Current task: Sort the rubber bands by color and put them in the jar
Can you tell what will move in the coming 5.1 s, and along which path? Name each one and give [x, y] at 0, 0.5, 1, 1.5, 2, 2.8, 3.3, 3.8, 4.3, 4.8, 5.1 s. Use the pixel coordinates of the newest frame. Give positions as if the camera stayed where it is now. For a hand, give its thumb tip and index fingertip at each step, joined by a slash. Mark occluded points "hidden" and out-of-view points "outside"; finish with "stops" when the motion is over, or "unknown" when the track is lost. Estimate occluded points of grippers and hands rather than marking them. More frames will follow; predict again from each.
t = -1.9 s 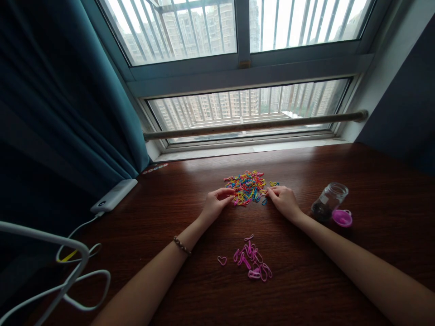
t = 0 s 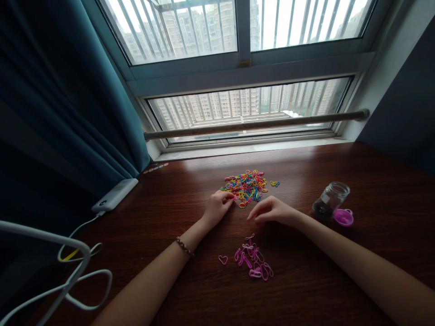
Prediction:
pink plastic clip: [236, 200] [256, 239] [257, 234] stops
left hand: [234, 200]/[235, 199] [254, 241]/[258, 239] [246, 210]/[249, 209] [247, 212]/[250, 203] [241, 204]/[244, 197] [228, 191]/[229, 192] [230, 198]/[232, 188] stops
right hand: [257, 222]/[250, 220] [269, 192]/[265, 190] [265, 195]/[259, 191] [265, 196]/[261, 193] [266, 192]/[263, 190] [256, 220]/[254, 220] [271, 184]/[268, 191] [270, 191]/[264, 191] [271, 191]/[265, 189] [272, 189]/[265, 186] [274, 187]/[266, 183]

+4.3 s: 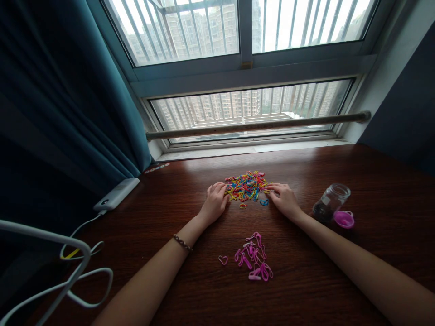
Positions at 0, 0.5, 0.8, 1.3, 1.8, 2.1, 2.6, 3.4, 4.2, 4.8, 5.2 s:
light pink rubber band: hidden hidden hidden [222, 189] [224, 190] [241, 210] [252, 241] hidden hidden hidden hidden
left hand: [228, 196]/[230, 187] [231, 199]/[234, 189] [230, 198]/[233, 188] [223, 189]/[222, 189] [225, 191]/[226, 190] [242, 211]/[244, 213] [237, 199]/[240, 197] [237, 202]/[240, 194] [232, 197]/[236, 188] [227, 193]/[232, 183] [228, 195]/[232, 191]
right hand: [271, 191]/[265, 190] [273, 190]/[265, 187] [275, 188]/[267, 184] [266, 191]/[264, 188] [258, 206]/[255, 207] [267, 190]/[265, 191] [269, 189]/[265, 188] stops

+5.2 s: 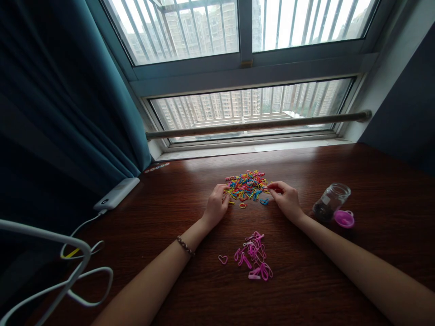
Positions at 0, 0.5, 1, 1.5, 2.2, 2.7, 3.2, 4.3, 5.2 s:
left hand: [228, 194]/[232, 190] [234, 196]/[236, 198] [256, 240]/[259, 239] [232, 197]/[236, 192] [225, 192]/[228, 184] [225, 191]/[229, 183] [226, 189]/[231, 187] [230, 195]/[231, 195] [234, 197]/[240, 189]
right hand: [270, 188]/[267, 188] [257, 201]/[256, 204] [271, 191]/[266, 192] [273, 190]/[267, 189] [272, 188]/[264, 186] [272, 188]/[265, 186] [271, 189]/[264, 187] [254, 210]/[250, 209] [249, 207]/[244, 199]

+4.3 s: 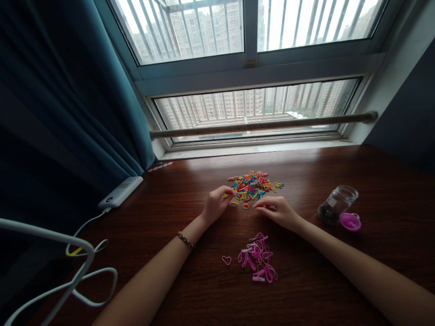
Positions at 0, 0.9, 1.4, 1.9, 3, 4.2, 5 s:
left hand: [234, 195]/[235, 195] [238, 197]/[243, 190] [240, 200]/[246, 193] [232, 192]/[235, 190] [222, 184]/[221, 185] [247, 209]/[252, 203] [236, 196]/[236, 188]
right hand: [258, 210]/[254, 209] [253, 207]/[248, 200] [261, 196]/[255, 193] [267, 194]/[265, 196] [266, 193]/[264, 194] [264, 194]/[266, 206] [262, 194]/[261, 200]

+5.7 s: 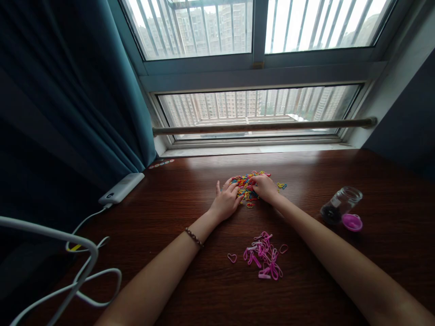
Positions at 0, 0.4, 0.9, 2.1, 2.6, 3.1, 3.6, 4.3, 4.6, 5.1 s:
pink rubber band: [251, 182] [258, 188] [262, 227] hidden hidden hidden hidden hidden hidden hidden
light pink plastic clip: hidden hidden hidden hidden hidden hidden hidden hidden [242, 182] [265, 206]
left hand: [243, 196]/[242, 190] [243, 197]/[242, 191] [236, 191]/[239, 188] [249, 198]/[252, 196] [250, 189]/[254, 187] [244, 186]/[247, 184] [241, 189]/[248, 187] [242, 188]/[247, 188] [241, 187]/[247, 185] [267, 208]/[268, 205]
right hand: [252, 185]/[249, 183] [257, 190]/[257, 186] [270, 232]/[261, 231] [266, 186]/[260, 183] [266, 186]/[260, 182] [270, 183]/[263, 180] [270, 183]/[263, 181] [266, 212]/[257, 212] [275, 178]/[273, 179] [270, 184]/[263, 179]

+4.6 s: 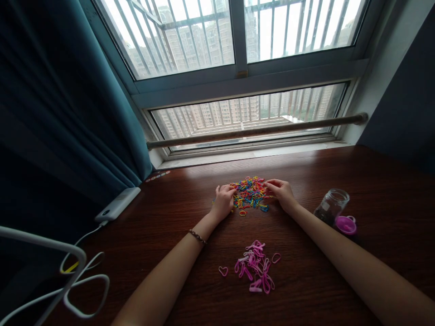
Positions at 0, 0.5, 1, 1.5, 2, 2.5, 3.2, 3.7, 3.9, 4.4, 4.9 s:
light pink plastic clip: [235, 190] [256, 214] [261, 250] [263, 249] [263, 249] [263, 249] [263, 249] [263, 249] [263, 249] [263, 249] hidden
pink plastic clip: hidden hidden hidden hidden hidden hidden [263, 185] [247, 243] stops
pink rubber band: hidden hidden hidden hidden hidden hidden hidden [229, 187] [234, 185] [259, 232] [259, 245]
left hand: [233, 195]/[239, 193] [256, 217]/[258, 213] [258, 253]/[260, 253] [245, 200]/[249, 190] [248, 203]/[250, 193] [248, 204]/[252, 194] [237, 193]/[242, 189] [229, 186]/[230, 186] [233, 187]/[234, 187] [260, 235]/[260, 236] [219, 182]/[221, 182]
right hand: [265, 184]/[264, 185] [261, 191]/[255, 185] [259, 195]/[258, 193] [259, 193]/[257, 197] [260, 192]/[255, 192] [261, 190]/[254, 190] [263, 185]/[260, 191] [251, 198]/[249, 216] [263, 183]/[260, 198] [273, 179]/[266, 186] [253, 195]/[251, 189]

